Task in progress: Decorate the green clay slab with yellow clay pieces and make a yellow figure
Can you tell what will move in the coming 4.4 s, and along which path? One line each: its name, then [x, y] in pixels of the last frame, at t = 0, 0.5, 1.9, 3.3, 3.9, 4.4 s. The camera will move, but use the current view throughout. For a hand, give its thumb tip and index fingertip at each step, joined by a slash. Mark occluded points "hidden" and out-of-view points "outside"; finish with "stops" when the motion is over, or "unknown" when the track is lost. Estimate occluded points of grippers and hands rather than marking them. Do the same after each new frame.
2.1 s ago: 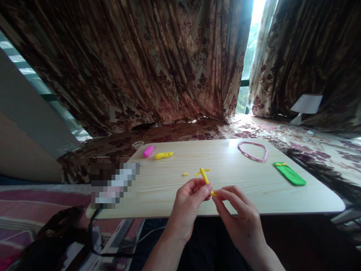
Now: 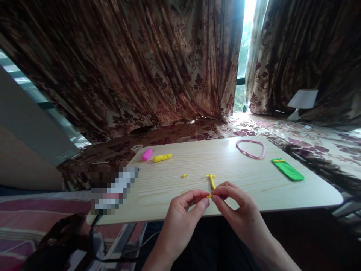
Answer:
small yellow clay piece: [209, 196] [208, 196] [205, 188] hidden [200, 192] [202, 198]
left hand: [208, 198]/[211, 194] [207, 197]/[212, 199] [191, 187]/[211, 178] [190, 187]/[213, 178] [204, 194]/[210, 190] [206, 201]/[211, 193]
right hand: [215, 199]/[212, 200] [215, 200]/[207, 190] [210, 202]/[202, 185] [202, 209]/[199, 181] [200, 215]/[198, 183] [210, 202]/[199, 196]

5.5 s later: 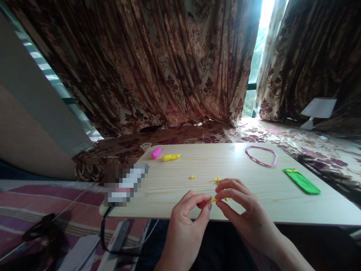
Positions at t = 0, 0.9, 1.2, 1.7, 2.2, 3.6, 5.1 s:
small yellow clay piece: [213, 201] [212, 201] [212, 201] [214, 201] [214, 201] [202, 192] [211, 193]
left hand: [211, 204]/[216, 201] [208, 204]/[212, 204] [208, 205]/[211, 201] [209, 205]/[212, 203] [208, 204]/[211, 203] [202, 194]/[200, 191] [211, 196]/[209, 192]
right hand: [221, 202]/[216, 202] [219, 205]/[215, 203] [221, 204]/[217, 203] [220, 204]/[217, 202] [223, 203]/[219, 203] [219, 181]/[219, 179] [217, 180]/[214, 183]

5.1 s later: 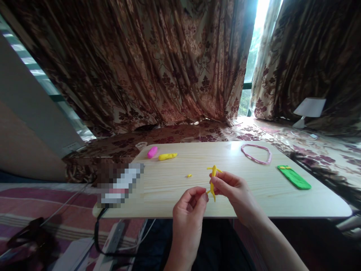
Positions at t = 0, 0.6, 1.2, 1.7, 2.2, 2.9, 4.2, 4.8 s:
yellow clay stick figure: [213, 182] [213, 182] [213, 183] [211, 185] [210, 186] [205, 188] [210, 192] [209, 191]
small yellow clay piece: [208, 191] [210, 193] [211, 196] [208, 199] hidden hidden hidden hidden
left hand: [208, 194]/[206, 191] [209, 197]/[210, 192] [209, 193]/[212, 192] [206, 192]/[211, 195] [212, 194]/[216, 196] [206, 193]/[206, 188] [211, 197]/[211, 191] [213, 198]/[217, 204]
right hand: [213, 178]/[211, 181] [213, 177]/[210, 179] [212, 179]/[210, 183] [210, 181]/[208, 184] [209, 181]/[207, 184] [211, 182]/[205, 182] [212, 186]/[210, 189] [210, 186]/[210, 192]

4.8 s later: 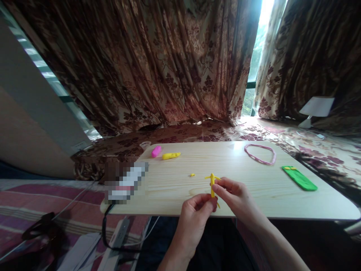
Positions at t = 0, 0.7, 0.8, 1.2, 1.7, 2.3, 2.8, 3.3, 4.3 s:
yellow clay stick figure: [213, 190] [213, 190] [213, 190] [214, 194] [213, 196] [217, 201] [214, 207] [215, 216] [209, 201]
left hand: [217, 197]/[220, 202] [215, 196]/[220, 196] [216, 196]/[219, 195] [218, 199]/[218, 200] [218, 201]/[218, 200] [219, 204]/[223, 204] [217, 196]/[222, 202] [218, 202]/[227, 217] [214, 197]/[217, 199]
right hand: [214, 185]/[213, 191] [213, 185]/[212, 193] [213, 186]/[211, 193] [214, 182]/[211, 183] [213, 182]/[210, 189] [218, 178]/[213, 184] [216, 184]/[213, 193] [219, 195]/[216, 201] [220, 187]/[204, 187]

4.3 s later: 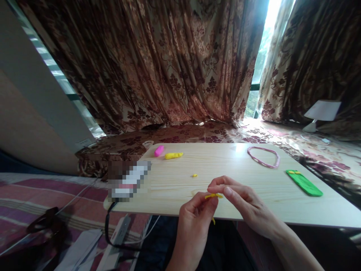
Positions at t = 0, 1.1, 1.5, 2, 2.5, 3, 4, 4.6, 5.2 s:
yellow clay stick figure: [213, 202] [211, 191] [214, 196] [209, 189] [208, 190] [210, 191] [217, 199] [220, 201] [221, 199]
left hand: [218, 199]/[221, 201] [210, 191]/[212, 189] [211, 191]/[212, 189] [210, 190]/[213, 188] [208, 189]/[210, 187] [209, 190]/[211, 187] [218, 196]/[219, 192] [222, 198]/[221, 199] [219, 200]/[218, 202]
right hand: [224, 189]/[208, 188] [214, 196]/[210, 201] [217, 192]/[215, 202] [214, 195]/[213, 196] [220, 198]/[217, 206] [220, 198]/[217, 207] [226, 194]/[221, 197] [228, 194]/[225, 198] [223, 192]/[221, 194]

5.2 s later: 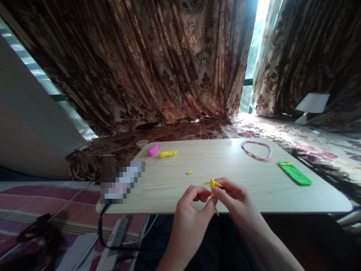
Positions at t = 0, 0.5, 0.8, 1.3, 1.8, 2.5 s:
left hand: [212, 195]/[211, 198] [214, 197]/[223, 197] [214, 199]/[225, 207] [213, 199]/[221, 213] [215, 202]/[225, 205] [216, 200]/[219, 196]

